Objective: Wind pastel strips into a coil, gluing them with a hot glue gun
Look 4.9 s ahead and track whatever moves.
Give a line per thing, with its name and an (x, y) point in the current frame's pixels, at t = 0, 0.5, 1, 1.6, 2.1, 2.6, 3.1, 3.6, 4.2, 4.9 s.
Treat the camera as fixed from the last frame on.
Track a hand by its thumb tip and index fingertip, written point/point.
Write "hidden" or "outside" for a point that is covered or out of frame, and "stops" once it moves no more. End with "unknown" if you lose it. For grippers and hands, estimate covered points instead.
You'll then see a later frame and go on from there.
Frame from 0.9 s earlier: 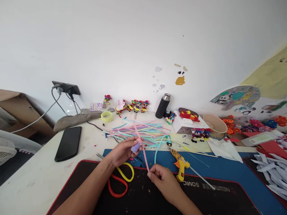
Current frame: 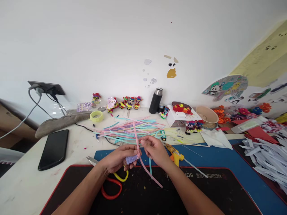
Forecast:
pink pipe cleaner strip: (141, 159) (148, 158) (139, 168) (139, 163) (146, 161) (147, 164) (147, 162) (145, 158) (145, 157) (149, 163)
lavender pipe cleaner coil: (132, 159) (128, 148) (130, 153) (126, 149) (125, 147) (127, 150) (126, 148) (124, 143) (125, 144) (126, 146)
yellow hot glue gun: (175, 155) (175, 155) (175, 155) (175, 155) (175, 155) (176, 155) (176, 154) (158, 137) (151, 133) (147, 137)
left hand: (140, 151)/(140, 155) (134, 140)/(138, 139) (136, 145)/(141, 145) (133, 141)/(132, 145) (133, 138)/(131, 143) (135, 142)/(133, 146) (133, 138)/(132, 143) (129, 134)/(129, 138) (131, 134)/(130, 139) (133, 137)/(131, 141)
right hand: (140, 140)/(139, 142) (142, 137)/(142, 146) (134, 153)/(135, 162) (142, 157)/(141, 165) (185, 162)/(184, 170) (175, 158)/(181, 166) (176, 156)/(175, 162) (157, 140)/(157, 148) (149, 132)/(143, 138) (144, 136)/(139, 143)

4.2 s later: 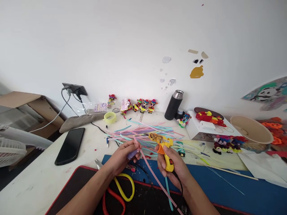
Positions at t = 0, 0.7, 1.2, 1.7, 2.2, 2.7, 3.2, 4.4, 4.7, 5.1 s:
pink pipe cleaner strip: (155, 177) (160, 185) (162, 188) (162, 189) (161, 188) stops
yellow hot glue gun: (165, 146) (160, 152) (161, 152) (160, 153) stops
left hand: (140, 144)/(139, 149) (143, 147)/(140, 151) stops
right hand: (162, 145)/(155, 150) (156, 150)/(149, 156) (155, 152)/(154, 163) (153, 154)/(156, 170) (152, 153)/(156, 171) (152, 153)/(156, 174) (151, 153)/(156, 175) (150, 154)/(155, 173) (150, 154)/(156, 174) (150, 154)/(156, 171)

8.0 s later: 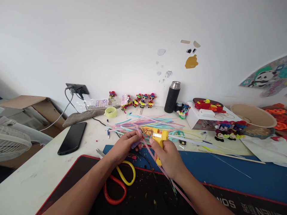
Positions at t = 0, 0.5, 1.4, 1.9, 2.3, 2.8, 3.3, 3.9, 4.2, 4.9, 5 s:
right hand: (149, 138)/(155, 155) (149, 139)/(155, 156) (149, 140)/(155, 155) (149, 140)/(155, 157) (149, 140)/(154, 156) (149, 140)/(154, 154) (150, 137)/(156, 154) (156, 132)/(150, 139) (161, 128)/(150, 136) (157, 131)/(151, 147) (156, 132)/(151, 147)

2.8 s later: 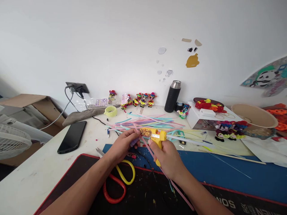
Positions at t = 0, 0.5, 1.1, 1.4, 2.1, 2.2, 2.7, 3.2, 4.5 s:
yellow hot glue gun: (156, 136) (158, 135) (160, 133) (161, 133) (161, 135) (161, 135) (160, 135) (159, 135) (175, 142)
right hand: (149, 139)/(154, 154) (150, 136)/(156, 154) (156, 131)/(150, 138) (161, 128)/(150, 136) (156, 131)/(151, 146) (156, 131)/(150, 147) (155, 132)/(150, 147) (154, 132)/(150, 147) (175, 138)/(166, 144)

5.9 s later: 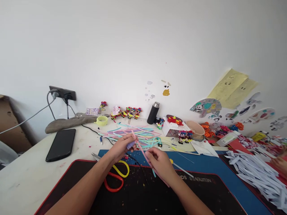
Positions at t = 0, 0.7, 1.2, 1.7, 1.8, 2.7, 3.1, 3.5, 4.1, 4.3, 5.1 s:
pink pipe cleaner strip: (149, 162) (145, 162) (152, 166) (151, 167) (151, 167) (152, 162) (148, 166) (148, 168) (149, 171) (149, 171) (148, 173)
lavender pipe cleaner coil: (131, 145) (128, 141) (135, 140) (137, 136) (137, 136) (133, 135) (133, 133) (133, 130) (135, 132) stops
left hand: (138, 136)/(136, 141) (134, 131)/(134, 137) (136, 135)/(136, 132) (138, 137)/(136, 134) (138, 137)/(136, 134) (134, 134)/(133, 133) (133, 133)/(133, 128) (130, 129)/(132, 128) (133, 131)/(134, 128) (134, 132)/(134, 129) (135, 132)/(134, 131)
right hand: (146, 151)/(146, 157) (134, 136)/(131, 145) (144, 136)/(140, 143) (142, 138)/(137, 146) (141, 139)/(137, 146) (136, 136)/(135, 144) (135, 138)/(132, 146) (137, 140)/(135, 148) (137, 142)/(134, 149) (137, 142)/(133, 149) (135, 144)/(133, 151)

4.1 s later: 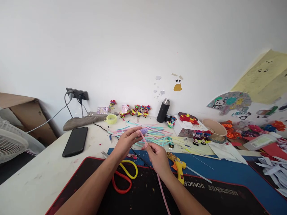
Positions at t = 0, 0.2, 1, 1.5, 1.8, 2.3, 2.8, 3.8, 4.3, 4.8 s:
pink pipe cleaner strip: (158, 176) (158, 176) (158, 178) (157, 180) (158, 178) (153, 179) (157, 180) (157, 180) (158, 182) (160, 183)
lavender pipe cleaner coil: (143, 131) (143, 132) (143, 132) (143, 133) (143, 133) (146, 137) (147, 137) (147, 138) (148, 140) (148, 143)
left hand: (141, 131)/(143, 128) (142, 131)/(143, 128) (142, 132)/(142, 130) (142, 132)/(141, 131) (142, 132)/(141, 130) (145, 135)/(144, 133) (146, 136)/(144, 132) (145, 136)/(145, 132) (145, 138)/(146, 135) (146, 140)/(146, 135)
right hand: (145, 142)/(142, 149) (145, 143)/(142, 150) (144, 145)/(142, 151) (142, 147)/(139, 154) (143, 144)/(141, 149) (145, 139)/(143, 143) (145, 140)/(143, 142) (143, 140)/(144, 145) stops

